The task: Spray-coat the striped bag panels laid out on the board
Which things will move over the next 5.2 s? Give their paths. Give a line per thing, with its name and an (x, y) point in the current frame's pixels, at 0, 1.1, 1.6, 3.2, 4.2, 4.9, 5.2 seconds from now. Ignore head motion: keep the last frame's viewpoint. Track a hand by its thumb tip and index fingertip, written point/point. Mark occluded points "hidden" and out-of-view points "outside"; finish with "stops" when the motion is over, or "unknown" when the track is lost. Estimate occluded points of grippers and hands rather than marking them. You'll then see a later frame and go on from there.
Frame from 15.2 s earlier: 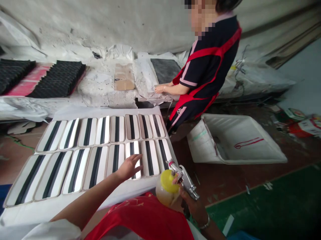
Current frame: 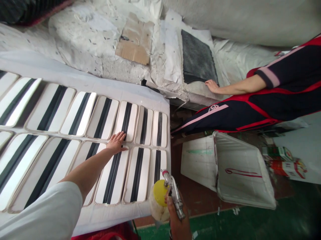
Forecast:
spray gun with yellow-lidded cup: (165, 195) (163, 196) (164, 172) hidden (181, 202) (147, 188) (142, 174)
right hand: (169, 198)/(171, 188) (167, 200)/(169, 189) (166, 175)/(166, 166) unknown

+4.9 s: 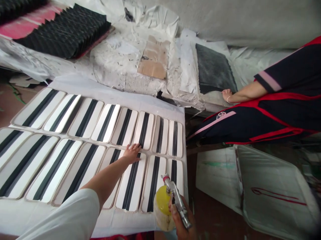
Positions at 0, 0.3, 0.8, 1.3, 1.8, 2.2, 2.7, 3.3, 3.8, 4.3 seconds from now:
spray gun with yellow-lidded cup: (169, 201) (164, 186) (165, 165) (165, 158) (167, 166) (166, 157) (160, 153) (161, 149) (156, 149) (155, 157)
left hand: (139, 158)/(142, 147) (139, 158)/(142, 147) (139, 159)/(142, 147) (152, 157)/(154, 145) (152, 156)/(152, 147) (152, 156)/(152, 147) (149, 156)/(152, 147) (151, 157)/(152, 147) stops
right hand: (173, 205)/(173, 196) (168, 191)/(169, 180) (168, 168)/(168, 162) (169, 159)/(169, 154) (170, 166)/(170, 161) (170, 155)/(168, 151) (163, 153)/(161, 149) (165, 145)/(162, 144) (159, 146)/(157, 143) (158, 156)/(157, 150)

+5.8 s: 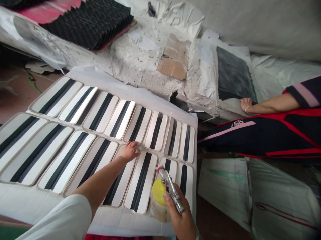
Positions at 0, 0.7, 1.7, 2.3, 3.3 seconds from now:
spray gun with yellow-lidded cup: (164, 193) (174, 207) (176, 197) (179, 172) (171, 173)
right hand: (166, 193)/(165, 185) (177, 207)/(175, 197) (178, 197)/(176, 188) (183, 172)/(181, 164) (173, 171)/(171, 166)

